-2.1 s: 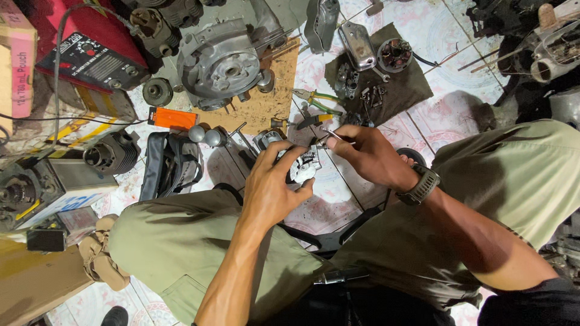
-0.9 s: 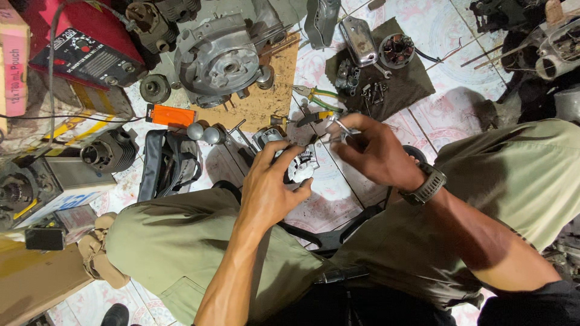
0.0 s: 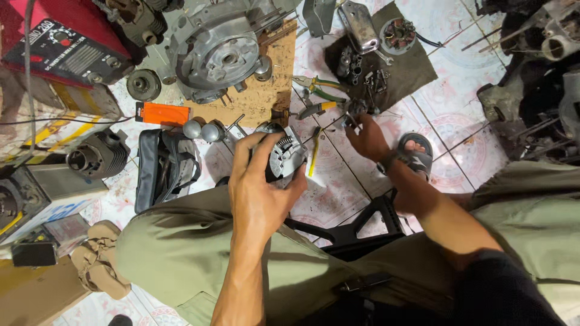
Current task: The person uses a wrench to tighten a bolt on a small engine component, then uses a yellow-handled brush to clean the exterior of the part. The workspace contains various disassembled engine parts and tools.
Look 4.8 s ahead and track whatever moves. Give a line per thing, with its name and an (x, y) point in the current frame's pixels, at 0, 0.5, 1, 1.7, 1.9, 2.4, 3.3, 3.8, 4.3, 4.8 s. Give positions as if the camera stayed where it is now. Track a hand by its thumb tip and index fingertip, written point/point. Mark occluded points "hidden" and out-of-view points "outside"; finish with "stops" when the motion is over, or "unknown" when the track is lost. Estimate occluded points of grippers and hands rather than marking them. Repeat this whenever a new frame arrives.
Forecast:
small gray metal engine component: (282, 158) (293, 153) (299, 156) (281, 163) (260, 155) (299, 158) (326, 163) (328, 167) (333, 168) (339, 174)
small silver wrench: (352, 120) (346, 131) (350, 135) (355, 145) stops
yellow-handled brush: (314, 152) (314, 152) (314, 152) (314, 152) (317, 149) (343, 93) (516, 133) (474, 157) (452, 149) (467, 129)
left hand: (301, 169)/(281, 134) (309, 163)/(291, 135) (314, 165)/(298, 137) (301, 167)/(271, 151) (280, 158)/(248, 150) (290, 156)/(289, 151) (305, 146)/(313, 122) (315, 154)/(319, 116) (322, 153)/(327, 118) (326, 158)/(333, 125)
right hand: (347, 129)/(350, 123) (342, 135)/(344, 131) (345, 135)/(350, 129) (327, 148)/(333, 145) (313, 150)/(321, 155) (331, 99)/(340, 97) (437, 128)/(424, 106) (401, 153)/(397, 144) (390, 163)/(383, 161) (401, 145)/(406, 151)

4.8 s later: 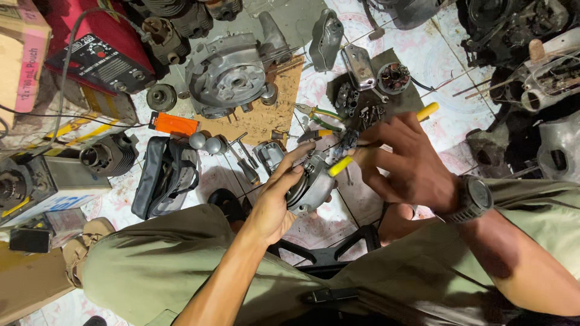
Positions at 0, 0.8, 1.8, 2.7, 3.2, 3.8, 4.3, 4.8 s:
yellow-handled brush: (382, 139) (381, 139) (344, 164) (357, 150) (351, 145) (332, 168) (341, 153) (325, 156)
left hand: (299, 169)/(311, 142) (300, 172)/(311, 145) (296, 168)/(307, 143) (297, 167)/(306, 146) (298, 164)/(305, 148) (298, 162)/(307, 157) stops
right hand: (363, 162)/(367, 168) (359, 163)/(367, 171) (341, 191)/(337, 191) (349, 173)/(356, 181) (349, 164)/(357, 171) (330, 195)/(329, 196) (341, 170)/(345, 177) (335, 177)/(339, 181)

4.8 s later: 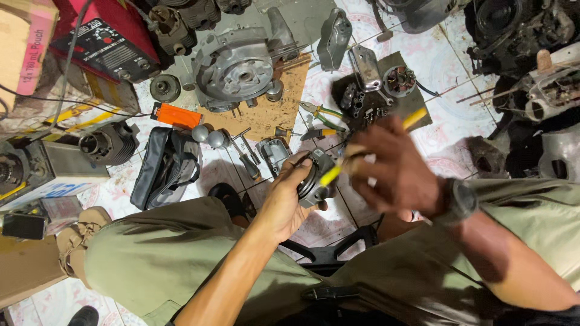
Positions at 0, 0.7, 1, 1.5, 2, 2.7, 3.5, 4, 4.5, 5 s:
yellow-handled brush: (372, 147) (378, 141) (358, 165) (375, 144) (376, 142) (371, 150) (366, 155) (379, 139) (378, 143) (361, 168)
right hand: (349, 174)/(352, 179) (356, 163)/(362, 171) (335, 195)/(338, 197) (354, 170)/(356, 176) (355, 164)/(364, 172) (350, 174)/(351, 182) (347, 176)/(347, 185) (357, 161)/(362, 167) (359, 165)/(365, 172) (347, 201)/(340, 198)

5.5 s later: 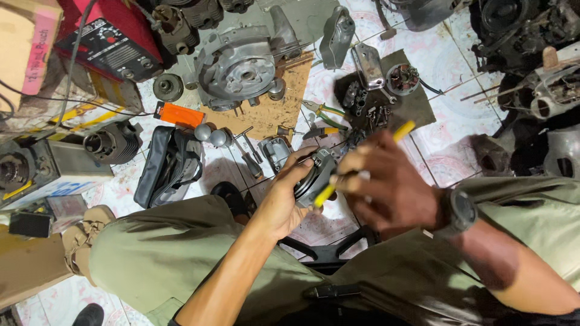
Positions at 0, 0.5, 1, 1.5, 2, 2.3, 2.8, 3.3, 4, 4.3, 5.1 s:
yellow-handled brush: (364, 164) (378, 142) (380, 140) (373, 152) (362, 174) (384, 144) (373, 164) (361, 175) (376, 156) (385, 141) (382, 148)
left hand: (309, 161)/(317, 149) (309, 162)/(317, 149) (310, 162)/(319, 151) (306, 161)/(315, 145) (304, 161)/(314, 142) (304, 162)/(317, 143) (306, 162)/(318, 143) (310, 159)/(320, 151) (311, 159)/(322, 160) (307, 156)/(320, 159) (298, 153)/(316, 159)
right hand: (349, 196)/(344, 195) (360, 166)/(365, 173) (360, 156)/(361, 164) (353, 175)/(354, 179) (344, 201)/(344, 205) (365, 169)/(372, 176) (355, 196)/(349, 195) (338, 205)/(331, 204) (354, 181)/(356, 185) (361, 164)/(364, 171) (360, 171)/(357, 177)

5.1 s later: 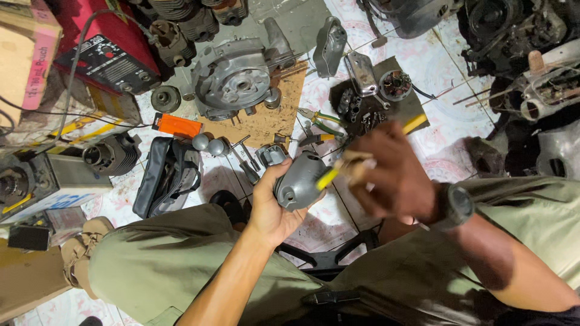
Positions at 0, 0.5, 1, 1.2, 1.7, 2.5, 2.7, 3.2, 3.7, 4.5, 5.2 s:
yellow-handled brush: (371, 152) (376, 146) (363, 159) (363, 163) (375, 146) (373, 147) (351, 177) (356, 170) (368, 155) (358, 165) (352, 183)
left hand: (291, 159)/(309, 165) (290, 158)/(306, 162) (287, 159)/(302, 162) (286, 160)/(296, 172) (286, 156)/(292, 175) (287, 157)/(293, 175) (285, 154)/(294, 172) (288, 153)/(295, 170) (287, 159)/(292, 173) (287, 156)/(292, 174) (286, 167)/(300, 169)
right hand: (350, 175)/(348, 181) (358, 163)/(348, 167) (344, 181)/(339, 187) (343, 192)/(337, 196) (352, 165)/(352, 174) (353, 169)/(357, 177) (330, 209)/(333, 212) (334, 199)/(337, 205) (348, 178)/(355, 187) (342, 196)/(344, 196) (329, 211)/(325, 215)

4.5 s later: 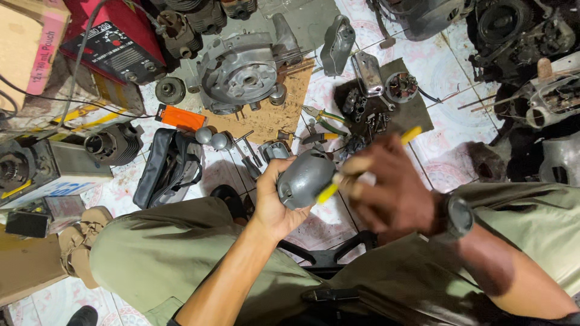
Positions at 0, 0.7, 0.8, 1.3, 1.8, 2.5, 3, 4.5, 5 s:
small gray metal engine component: (305, 179) (307, 182) (306, 182) (309, 183) (307, 182) (308, 189) (314, 187) (317, 179) (317, 181)
yellow-handled brush: (369, 165) (362, 182) (370, 170) (384, 161) (389, 151) (375, 184) (392, 162) (389, 170) (389, 169)
left hand: (298, 152)/(301, 171) (295, 164)/(308, 166) (294, 161)/(309, 165) (295, 165)/(309, 167) (294, 163)/(307, 164) (291, 172)/(309, 168) (299, 167)/(332, 153) (299, 172)/(316, 154) (301, 169)/(318, 155)
right hand: (351, 194)/(353, 195) (338, 209)/(334, 212) (356, 199)/(341, 198) (364, 186)/(356, 191) (368, 173)/(369, 178) (362, 216)/(349, 209) (370, 186)/(361, 186) (365, 194)/(357, 188) (361, 195)/(356, 192)

